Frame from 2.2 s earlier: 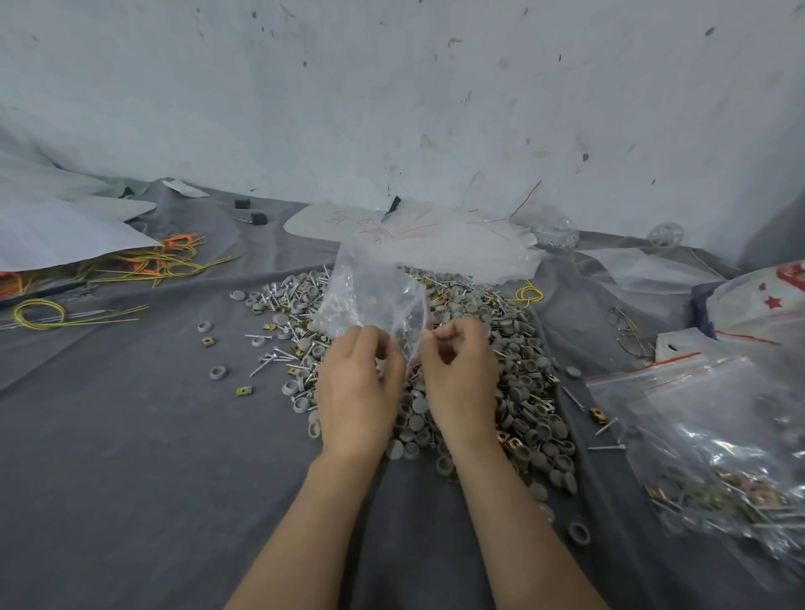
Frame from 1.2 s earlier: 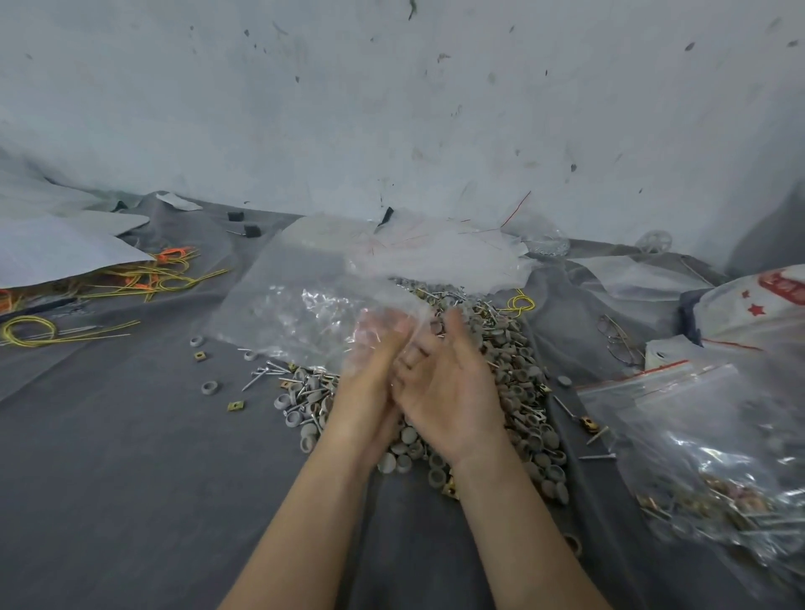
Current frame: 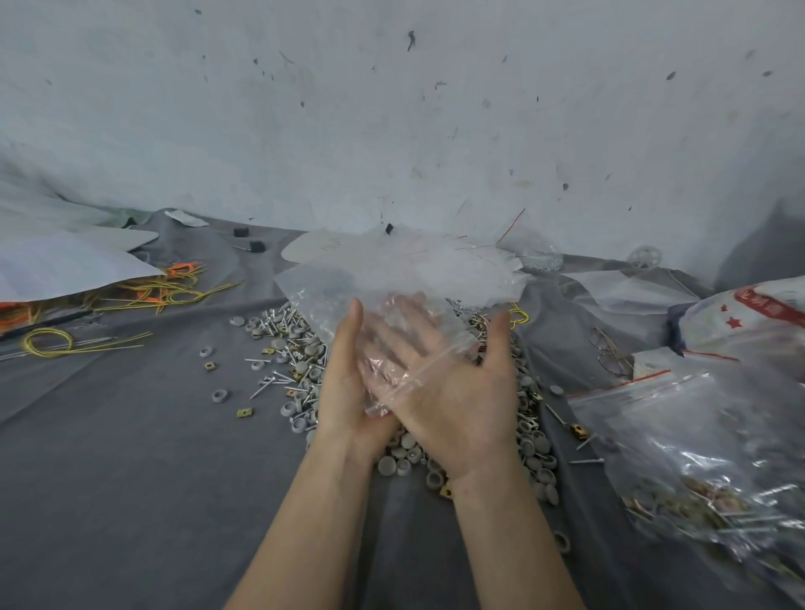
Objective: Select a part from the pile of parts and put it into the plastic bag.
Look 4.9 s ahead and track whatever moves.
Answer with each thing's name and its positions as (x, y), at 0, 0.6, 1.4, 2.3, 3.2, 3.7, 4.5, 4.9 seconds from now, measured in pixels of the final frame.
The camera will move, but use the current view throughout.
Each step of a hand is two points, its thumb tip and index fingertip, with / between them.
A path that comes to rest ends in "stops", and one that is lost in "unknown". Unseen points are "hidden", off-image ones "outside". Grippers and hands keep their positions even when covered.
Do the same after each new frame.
clear zip bag with red strip: (375, 323) (347, 329) (238, 417) (143, 405) (213, 463) (229, 436) (231, 440) (242, 436)
gray plastic cap: hidden hidden hidden hidden hidden (415, 342) (384, 343) (328, 356)
left hand: (368, 298)/(415, 300) (352, 309)/(383, 319) (381, 430)/(339, 299) (211, 340)/(126, 268) (355, 430)/(283, 335) (354, 386)/(283, 314) (355, 393)/(280, 314) (357, 398)/(298, 317)
right hand: (492, 307)/(389, 299) (427, 336)/(368, 345) (334, 326)/(316, 373) (191, 379)/(196, 362) (407, 356)/(402, 357) (416, 333)/(412, 336) (380, 338)/(375, 325) (334, 360)/(325, 347)

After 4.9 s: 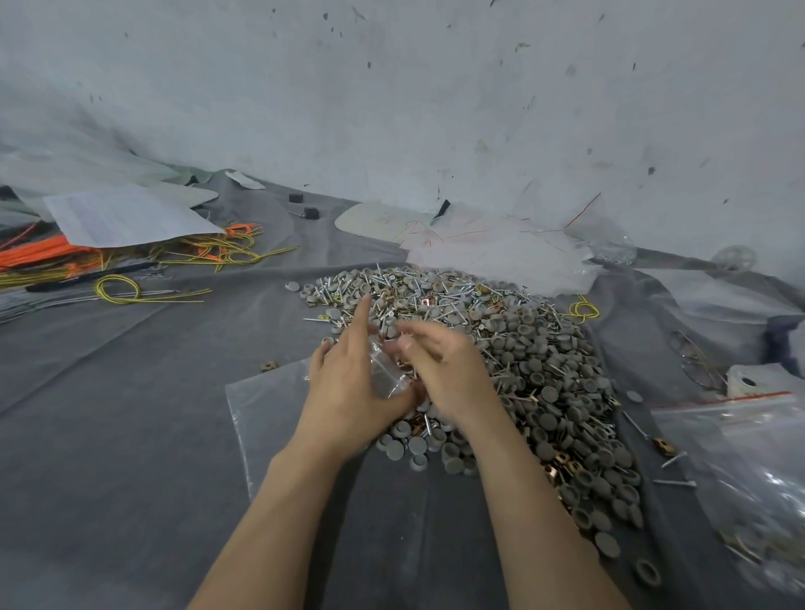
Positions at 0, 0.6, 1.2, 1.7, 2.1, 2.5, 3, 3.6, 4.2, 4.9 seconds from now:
left hand: (419, 380)/(364, 287) (425, 385)/(360, 290) (428, 390)/(367, 292) (430, 387)/(367, 291) (431, 387)/(368, 291) (430, 389)/(369, 294) (430, 388)/(371, 293) (428, 389)/(370, 293) (434, 388)/(374, 294) (425, 389)/(370, 296)
right hand: (399, 337)/(388, 321) (433, 358)/(426, 347) (420, 331)/(425, 327) (442, 368)/(436, 358) (443, 374)/(429, 362) (447, 373)/(441, 359) (446, 368)/(444, 357) (436, 336)/(425, 324) (474, 350)/(477, 345) (424, 336)/(413, 327)

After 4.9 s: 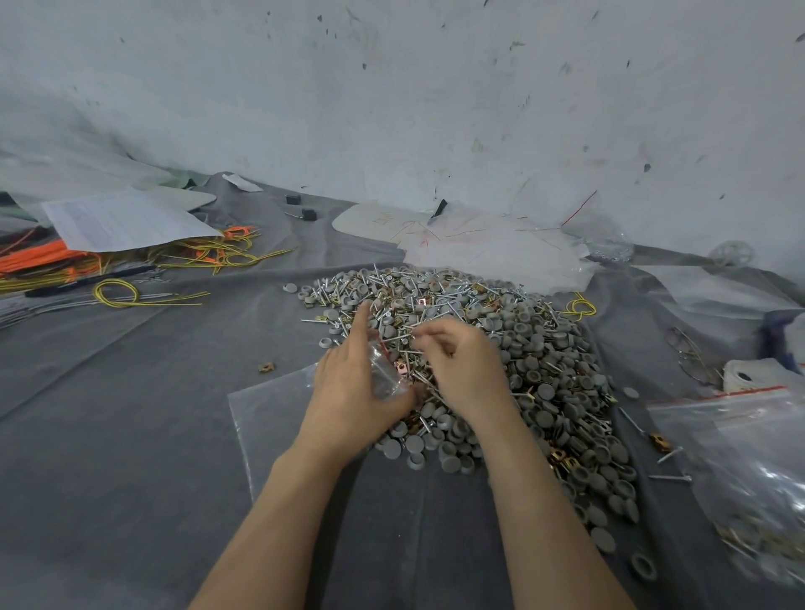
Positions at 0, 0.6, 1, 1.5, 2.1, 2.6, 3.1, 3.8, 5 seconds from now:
clear zip bag with red strip: (299, 410) (300, 409) (300, 409) (300, 409) (300, 410) (334, 346) (360, 340) (368, 313) hidden
gray plastic cap: hidden (488, 334) (400, 346) hidden hidden hidden hidden hidden hidden
left hand: (422, 388)/(366, 296) (430, 384)/(369, 292) (424, 388)/(368, 297) (429, 387)/(368, 294) (429, 385)/(369, 293) (296, 240)/(349, 253) (377, 239)/(352, 203) (277, 179)/(350, 182) unknown
right hand: (421, 336)/(409, 327) (487, 324)/(490, 321) (394, 342)/(401, 339) (458, 358)/(465, 353) (476, 358)/(472, 349) (482, 367)/(475, 358) (485, 364)/(477, 354) (482, 357)/(470, 350) (466, 343)/(467, 350)

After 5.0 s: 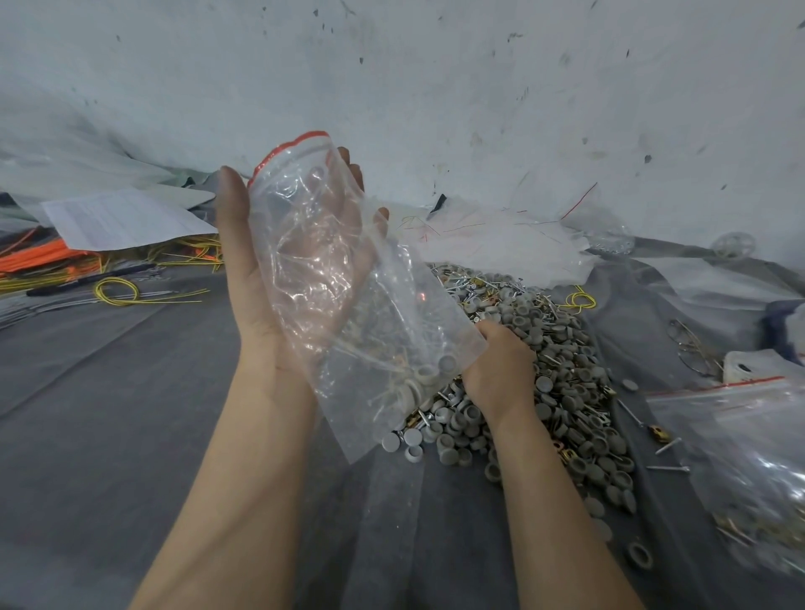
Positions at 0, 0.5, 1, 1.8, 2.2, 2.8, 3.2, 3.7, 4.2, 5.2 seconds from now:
clear zip bag with red strip: hidden hidden (324, 294) (341, 380) (340, 394) stops
right hand: (464, 337)/(465, 344) (465, 339)/(459, 343) (473, 324)/(471, 312) (452, 365)/(463, 363) (466, 348)/(466, 351) (420, 335)/(414, 330) (461, 354)/(468, 354) (442, 321)/(451, 300) (460, 358)/(472, 358) (412, 336)/(417, 325)

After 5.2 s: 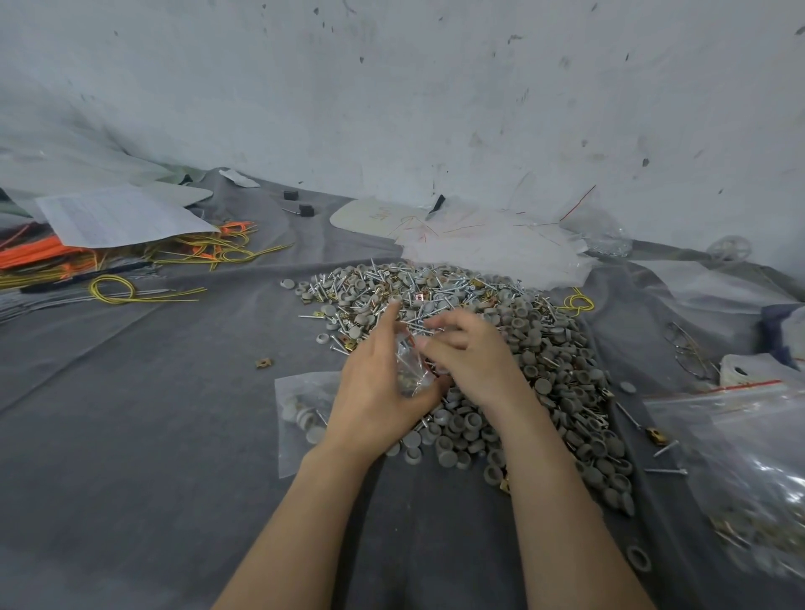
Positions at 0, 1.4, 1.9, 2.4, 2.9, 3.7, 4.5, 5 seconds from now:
left hand: (446, 378)/(396, 296) (447, 379)/(398, 294) (451, 377)/(398, 292) (451, 377)/(398, 292) (446, 378)/(397, 294) (448, 395)/(382, 295) (462, 392)/(461, 329) (455, 395)/(462, 336)
right hand: (411, 337)/(416, 326) (425, 334)/(421, 337) (452, 353)/(451, 349) (450, 355)/(454, 351) (410, 340)/(412, 338) (446, 356)/(442, 352) (461, 345)/(455, 350) (461, 346)/(457, 354)

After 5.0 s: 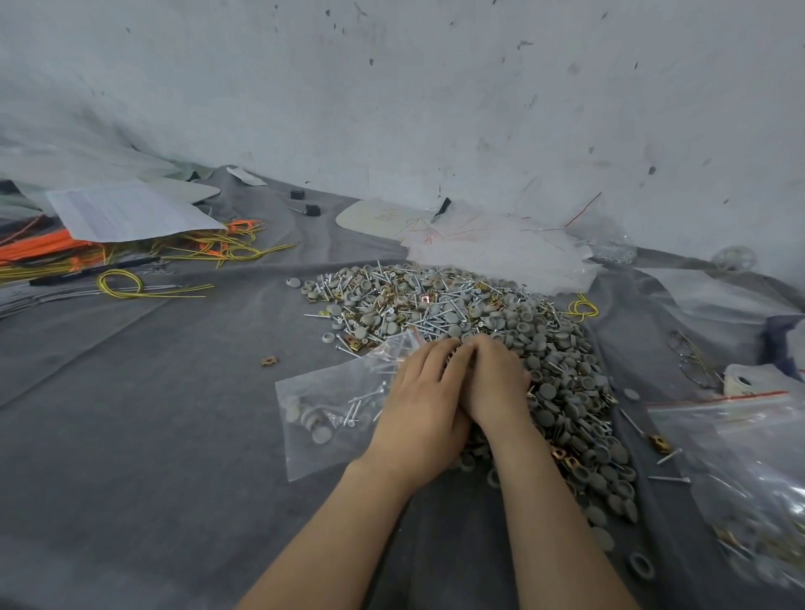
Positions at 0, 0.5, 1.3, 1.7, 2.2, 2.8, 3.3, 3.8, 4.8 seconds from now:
clear zip bag with red strip: (347, 404) (347, 404) (347, 404) (345, 402) (346, 399) (348, 400) (349, 397) (344, 391) (290, 356)
left hand: (459, 397)/(468, 339) (462, 398)/(468, 341) (462, 401)/(468, 342) (461, 416)/(420, 304) (462, 401)/(412, 303) (448, 402)/(418, 315) (453, 402)/(415, 309) (454, 376)/(401, 293) (361, 300)/(304, 256)
right hand: (466, 349)/(462, 357) (465, 348)/(461, 356) (463, 349)/(459, 356) (478, 324)/(477, 327) (427, 340)/(426, 331) (444, 364)/(461, 357) (470, 343)/(474, 329) (452, 324)/(444, 311) (438, 342)/(435, 326)

